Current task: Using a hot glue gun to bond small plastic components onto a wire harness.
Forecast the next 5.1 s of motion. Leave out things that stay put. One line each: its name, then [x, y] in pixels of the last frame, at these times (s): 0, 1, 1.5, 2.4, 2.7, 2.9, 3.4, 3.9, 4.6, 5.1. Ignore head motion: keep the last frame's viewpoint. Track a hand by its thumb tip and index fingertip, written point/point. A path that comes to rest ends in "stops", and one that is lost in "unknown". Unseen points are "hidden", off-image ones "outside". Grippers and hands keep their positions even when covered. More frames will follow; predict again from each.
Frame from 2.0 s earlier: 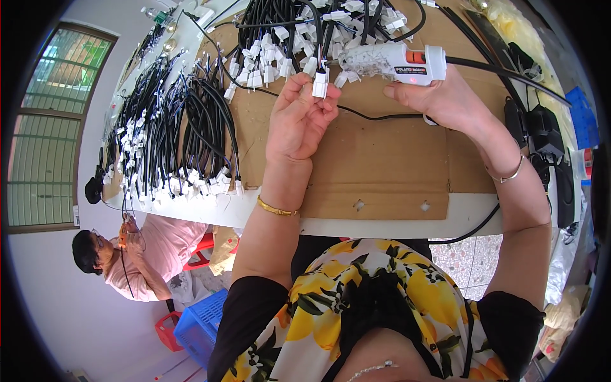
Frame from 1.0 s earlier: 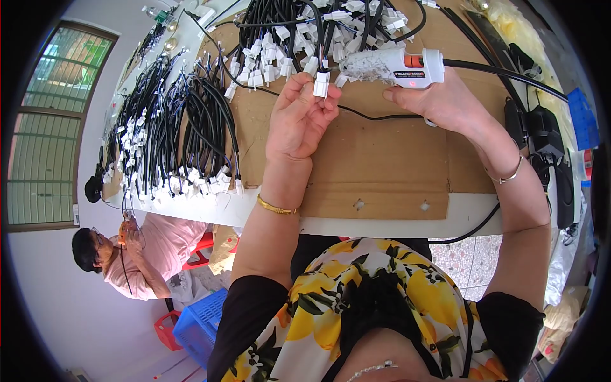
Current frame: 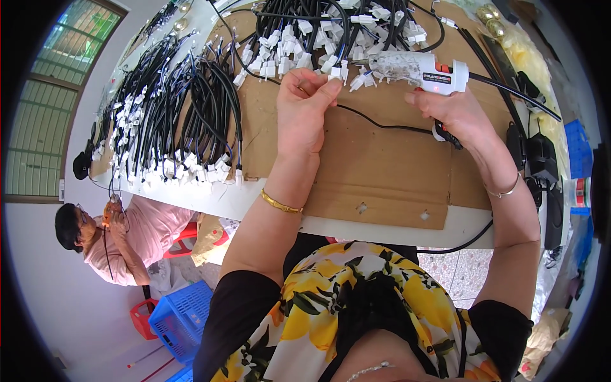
white hot glue gun: [423, 71] [418, 82] [418, 81] [421, 80] [419, 81] [420, 79] [416, 79] [421, 70] [439, 49] [446, 46]
black cable with white connector: [338, 9] [340, 9] [341, 11] [342, 11] [342, 11] [343, 11] [338, 7] outside outside hidden
left hand: [336, 82]/[318, 75] [346, 88]/[323, 75] [345, 88]/[323, 76] [343, 87]/[322, 76] [344, 90]/[324, 77] [344, 92]/[328, 79] [343, 90]/[327, 78] [334, 82]/[320, 76] outside unknown
right hand: [410, 98]/[419, 94] [405, 106]/[410, 100] [404, 102]/[411, 96] [406, 100]/[417, 98] [405, 101]/[414, 96] [405, 101]/[412, 94] [406, 103]/[413, 98] [407, 98]/[407, 83] [428, 63]/[420, 65] [432, 48]/[421, 50]

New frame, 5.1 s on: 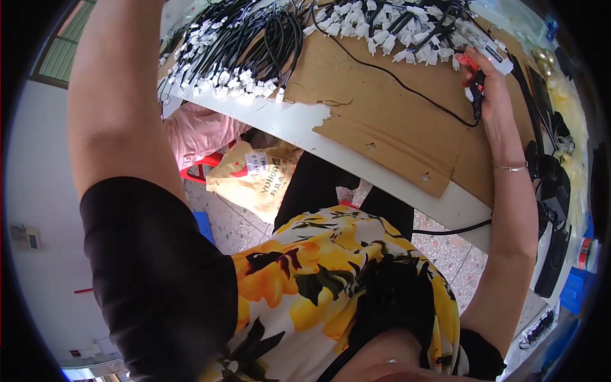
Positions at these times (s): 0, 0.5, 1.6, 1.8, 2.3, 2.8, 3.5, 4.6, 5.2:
black cable with white connector: hidden hidden [316, 47] [317, 48] [323, 50] [321, 50] [317, 49] hidden [300, 55]
right hand: [471, 48]/[463, 49] [472, 50]/[465, 50] [470, 51]/[463, 50] [470, 51]/[463, 51] [471, 51]/[463, 52] [474, 54]/[466, 53] [470, 54]/[463, 57] [470, 53]/[463, 58] [466, 53]/[460, 63]

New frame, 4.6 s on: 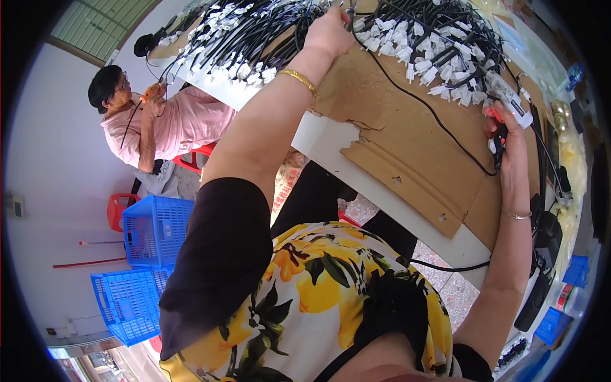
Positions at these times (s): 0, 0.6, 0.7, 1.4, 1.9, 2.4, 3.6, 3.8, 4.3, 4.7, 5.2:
white hot glue gun: [507, 101] [508, 102] [507, 101] [512, 99] [511, 100] [533, 105] [524, 105] [512, 101] [504, 108] [486, 118] [478, 116]
black cable with white connector: hidden hidden hidden [418, 34] [433, 4] outside [438, 19] [441, 33] [439, 17] [407, 12] [412, 13]
left hand: [347, 38]/[345, 24] [334, 29]/[332, 20] [327, 21]/[331, 15] [430, 21]/[423, 17] [451, 14]/[431, 21] outside [411, 30]/[420, 16] [432, 82]/[433, 67] [432, 91]/[438, 72] [427, 84]/[423, 68] [425, 88]/[415, 69]
right hand: [501, 102]/[492, 104] [497, 101]/[489, 108] [497, 102]/[488, 109] [502, 100]/[490, 105] [499, 99]/[490, 102] [517, 101]/[510, 100] [506, 111]/[496, 110] [493, 109]/[485, 108] [484, 118]/[482, 117] [468, 132]/[468, 123] [459, 128]/[462, 123]

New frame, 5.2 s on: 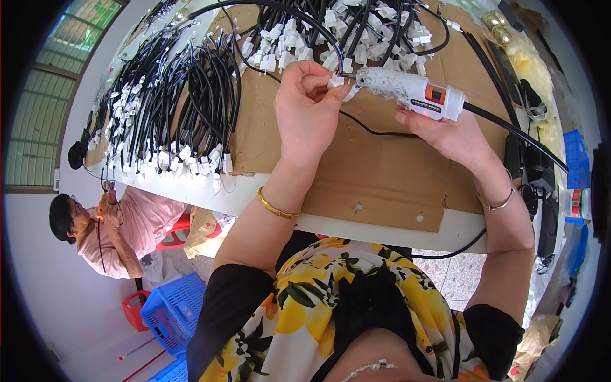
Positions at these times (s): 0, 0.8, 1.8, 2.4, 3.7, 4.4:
white hot glue gun: [416, 93] [413, 93] [418, 85] [424, 79] [436, 70] [417, 85]
black cable with white connector: [291, 11] [318, 9] [315, 5] [317, 0] [315, 11] [314, 10]
right hand: [400, 118]/[401, 108] [402, 115]/[409, 103] [406, 107]/[411, 100] [407, 103]/[419, 104] [414, 93]/[421, 91] [405, 109]/[410, 103]

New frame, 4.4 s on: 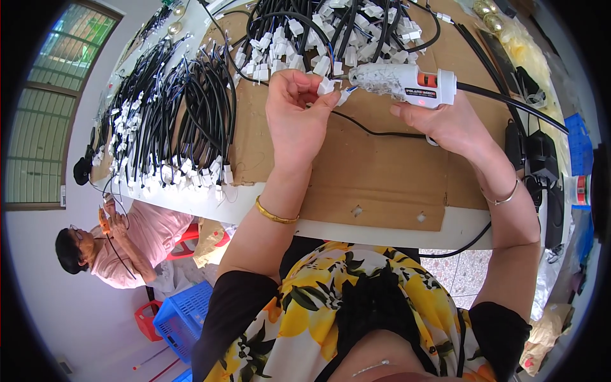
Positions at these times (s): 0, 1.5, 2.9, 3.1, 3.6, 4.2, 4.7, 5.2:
white hot glue gun: [409, 84] [409, 88] [418, 77] [417, 78] [413, 79] [417, 77] [417, 76] [424, 71]
left hand: [336, 95]/[311, 79] [329, 96]/[316, 87] [332, 88]/[316, 77] [330, 88]/[320, 78] [332, 92]/[325, 82] [331, 93]/[326, 81] [331, 94]/[327, 83] [334, 92]/[317, 80]
right hand: [398, 109]/[404, 102] [398, 110]/[403, 98] [403, 102]/[409, 94] [403, 104]/[408, 95] [400, 107]/[406, 96] [402, 106]/[407, 97] [401, 102]/[411, 97] [404, 95]/[413, 91]

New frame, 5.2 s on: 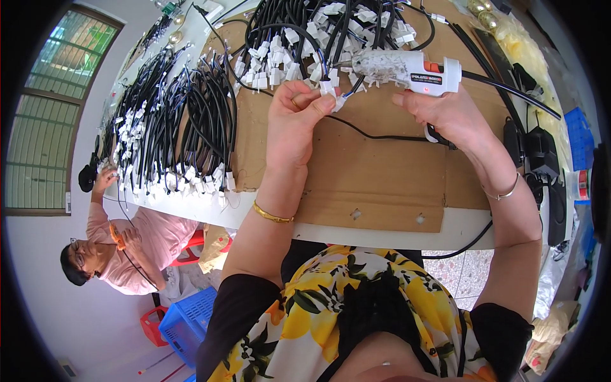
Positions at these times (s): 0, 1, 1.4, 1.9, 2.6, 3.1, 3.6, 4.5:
white hot glue gun: [415, 73] [406, 83] [400, 88] [403, 88] [410, 74] [432, 52] [429, 52] [378, 147]
black cable with white connector: [294, 27] [292, 31] [294, 32] [294, 30] [282, 31] hidden hidden [118, 52]
left hand: [330, 99]/[314, 87] [330, 100]/[305, 89] [332, 102]/[312, 92] [329, 101]/[310, 93] [324, 96]/[309, 86] [278, 46]/[252, 41] unknown
right hand: [397, 98]/[405, 93] [392, 112]/[402, 107] [390, 114]/[395, 107] [391, 111]/[402, 108] [398, 100]/[400, 94] [426, 59]/[420, 64] [422, 61]/[415, 67] [382, 167]/[380, 149]

